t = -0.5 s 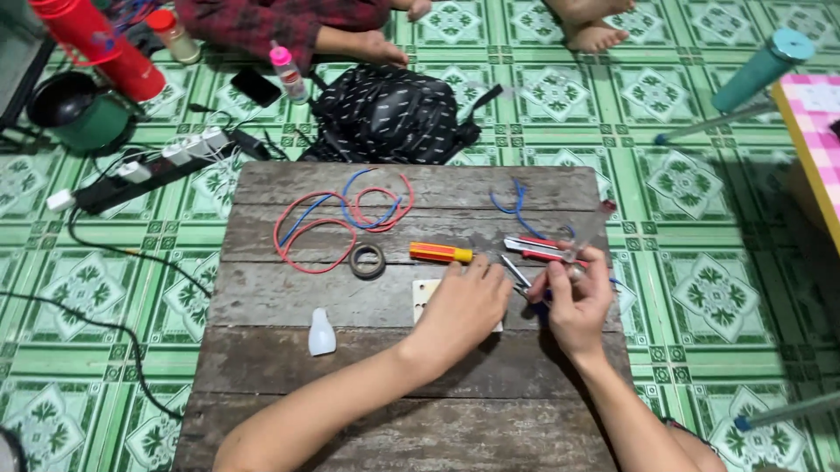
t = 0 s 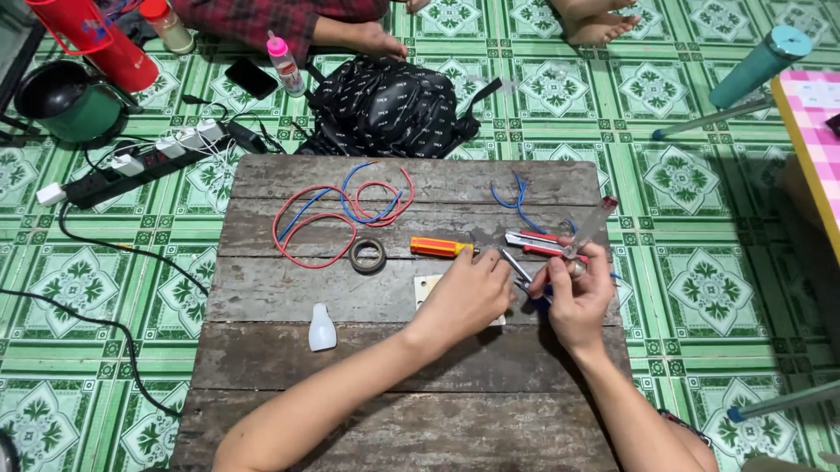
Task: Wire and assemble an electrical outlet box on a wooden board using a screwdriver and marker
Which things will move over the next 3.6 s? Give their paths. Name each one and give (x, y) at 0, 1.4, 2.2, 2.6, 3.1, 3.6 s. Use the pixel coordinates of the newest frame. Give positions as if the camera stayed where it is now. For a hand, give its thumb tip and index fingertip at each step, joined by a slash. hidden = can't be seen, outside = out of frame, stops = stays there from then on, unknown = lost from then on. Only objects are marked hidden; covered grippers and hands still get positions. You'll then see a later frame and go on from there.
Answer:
clear tester screwdriver with red cap: (587, 233) (577, 234) stops
left hand: (502, 290)/(501, 284) (503, 291)/(502, 283) (497, 298)/(496, 294) (505, 310)/(500, 286) (499, 295)/(487, 294) (500, 294)/(496, 287)

